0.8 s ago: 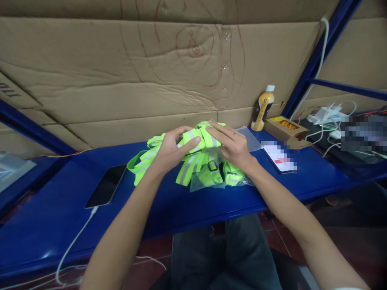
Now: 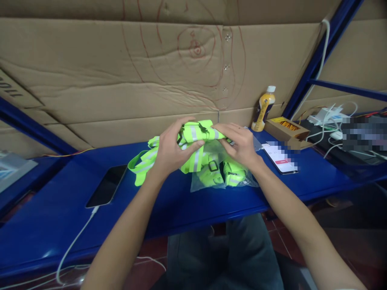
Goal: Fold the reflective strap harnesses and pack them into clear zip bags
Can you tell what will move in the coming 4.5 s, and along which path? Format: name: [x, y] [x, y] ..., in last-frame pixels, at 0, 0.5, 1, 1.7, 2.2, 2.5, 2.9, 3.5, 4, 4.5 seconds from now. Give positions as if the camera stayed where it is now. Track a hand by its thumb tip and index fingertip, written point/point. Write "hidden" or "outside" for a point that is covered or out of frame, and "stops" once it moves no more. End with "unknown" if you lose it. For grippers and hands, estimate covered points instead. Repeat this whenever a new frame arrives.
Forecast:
neon reflective strap harness: [198, 137] [193, 135] [202, 140] [197, 141] [204, 140] [198, 139] [205, 139] [203, 145] [206, 147] [211, 143]
left hand: [205, 140]/[195, 121] [199, 144]/[195, 132] [198, 148]/[200, 132] [199, 150]/[198, 139] [208, 144]/[206, 140] [205, 150]/[201, 138] [210, 151]/[211, 138] [204, 136]/[206, 150] [208, 150]/[198, 151] [212, 149]/[206, 137]
right hand: [218, 137]/[208, 130] [208, 144]/[203, 135] [220, 142]/[205, 133] [206, 152]/[202, 125] [215, 142]/[198, 139] [204, 157]/[198, 131] [208, 151]/[216, 152] [217, 140]/[203, 137] [205, 166]/[201, 132] [210, 155]/[205, 141]

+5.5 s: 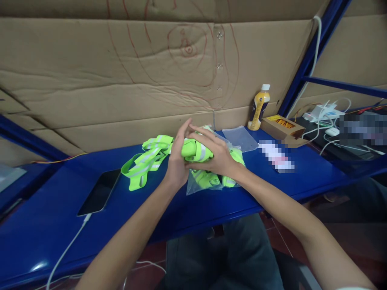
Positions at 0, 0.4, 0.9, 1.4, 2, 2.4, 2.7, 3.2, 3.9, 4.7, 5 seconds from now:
neon reflective strap harness: [197, 151] [198, 151] [197, 150] [194, 152] [195, 158] [196, 158] [199, 156] [206, 162] [222, 131] [238, 122] [231, 126]
clear zip bag: [240, 139] [240, 139] [240, 139] [240, 139] [240, 139] [240, 139] [240, 139] [240, 139] [204, 140] [186, 141] [190, 146]
left hand: [182, 131]/[192, 119] [187, 131]/[189, 119] [190, 137]/[196, 135] [190, 148]/[197, 147] [198, 162]/[207, 146] [184, 158]/[199, 137] [190, 160]/[206, 138] [202, 162]/[208, 141] [196, 136]/[196, 127] [185, 136]/[198, 126] [196, 144]/[191, 144]
right hand: [184, 167]/[184, 137] [189, 158]/[187, 137] [196, 147]/[184, 138] [199, 140]/[189, 138] unknown

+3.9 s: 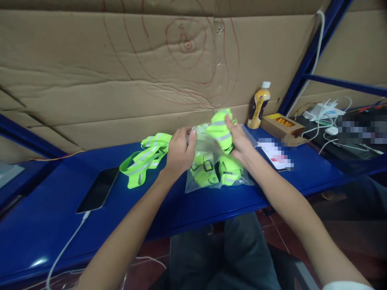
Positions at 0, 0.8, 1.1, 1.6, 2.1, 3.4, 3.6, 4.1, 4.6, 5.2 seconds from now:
neon reflective strap harness: [221, 130] [237, 121] [230, 124] [214, 137] [213, 139] [214, 139] [212, 141] [207, 148] [218, 152] [218, 157]
clear zip bag: [206, 138] [185, 139] [189, 144] [182, 139] [189, 135] [183, 120] [188, 137] [190, 148] [195, 150] [198, 154]
left hand: [195, 134]/[195, 125] [184, 135]/[197, 124] [194, 142]/[190, 142] [196, 149]/[194, 155] [201, 147]/[200, 153] [206, 155]/[205, 146] [200, 152]/[202, 132] [199, 165]/[197, 129] [202, 170]/[201, 133] [205, 158]/[207, 141]
right hand: [216, 120]/[211, 128] [241, 102]/[234, 114] [232, 109]/[228, 116] [206, 139]/[211, 135] [203, 145]/[214, 137] [206, 133]/[212, 137] [202, 140]/[210, 138] [197, 149]/[209, 148] [208, 151]/[213, 153] [206, 156]/[215, 159]

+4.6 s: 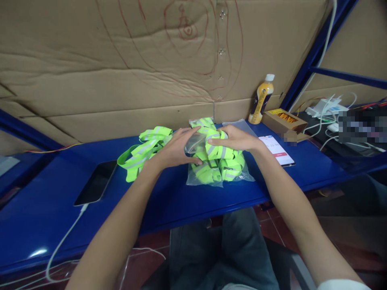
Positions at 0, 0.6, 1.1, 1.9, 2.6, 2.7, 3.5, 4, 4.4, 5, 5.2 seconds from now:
neon reflective strap harness: [218, 146] [218, 151] [220, 146] [212, 146] [211, 148] [209, 148] [210, 150] [206, 145] [205, 143] [204, 145] [200, 143]
clear zip bag: [194, 144] [197, 147] [189, 139] [191, 142] [181, 143] [178, 141] [178, 143] [170, 139] [169, 140] [169, 143] [168, 144]
left hand: [202, 164]/[201, 127] [205, 152]/[207, 135] [203, 148]/[210, 132] [211, 154]/[206, 128] [217, 165]/[207, 126] [217, 165]/[208, 126] [216, 166]/[213, 131] [209, 159]/[204, 123] [210, 156]/[201, 135] [213, 158]/[201, 134] [211, 155]/[197, 129]
right hand: [208, 144]/[213, 147] [206, 149]/[215, 153] [207, 136]/[225, 142] [201, 136]/[207, 143] [203, 142]/[216, 145] [201, 142]/[214, 145] [206, 155]/[200, 146] [203, 156]/[205, 142] [201, 151]/[204, 144] [199, 145]/[201, 146] [198, 140]/[197, 133]

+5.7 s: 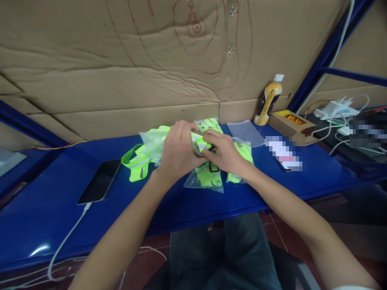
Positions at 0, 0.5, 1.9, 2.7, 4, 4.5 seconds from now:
neon reflective strap harness: [197, 143] [198, 142] [189, 154] [189, 147] stops
clear zip bag: [169, 145] [190, 144] [189, 146] [189, 141] stops
left hand: [211, 149]/[201, 134] [205, 157]/[196, 125] [202, 137]/[195, 127] [188, 122]/[188, 124] [175, 118]/[174, 125] [177, 120]/[176, 126]
right hand: [200, 149]/[199, 150] [199, 142]/[200, 131] [199, 131]/[207, 130] [200, 126]/[208, 128] [205, 127]/[211, 128] [204, 129]/[211, 131]

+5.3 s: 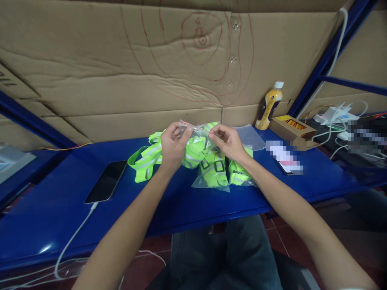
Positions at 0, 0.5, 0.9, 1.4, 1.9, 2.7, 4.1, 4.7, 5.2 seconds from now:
neon reflective strap harness: [193, 151] [196, 151] [198, 152] [199, 151] [201, 151] [202, 150] [202, 150] [187, 145] [187, 153]
clear zip bag: [194, 145] [196, 146] [198, 147] [199, 146] [201, 147] [202, 145] [202, 146] [187, 140] [189, 149]
left hand: [194, 128]/[190, 128] [200, 131]/[197, 133] [208, 138]/[202, 134] [209, 142]/[206, 136] [210, 141]/[208, 140] [208, 141]/[206, 143] [215, 154]/[206, 136] [190, 130]/[177, 131] [197, 145]/[184, 137]
right hand: [207, 135]/[211, 138] [206, 135]/[210, 138] [206, 135]/[210, 139] [206, 136]/[210, 139] [206, 138]/[210, 142] [206, 134]/[210, 139] [210, 130]/[212, 133] [208, 134]/[212, 136] [201, 162]/[202, 153]

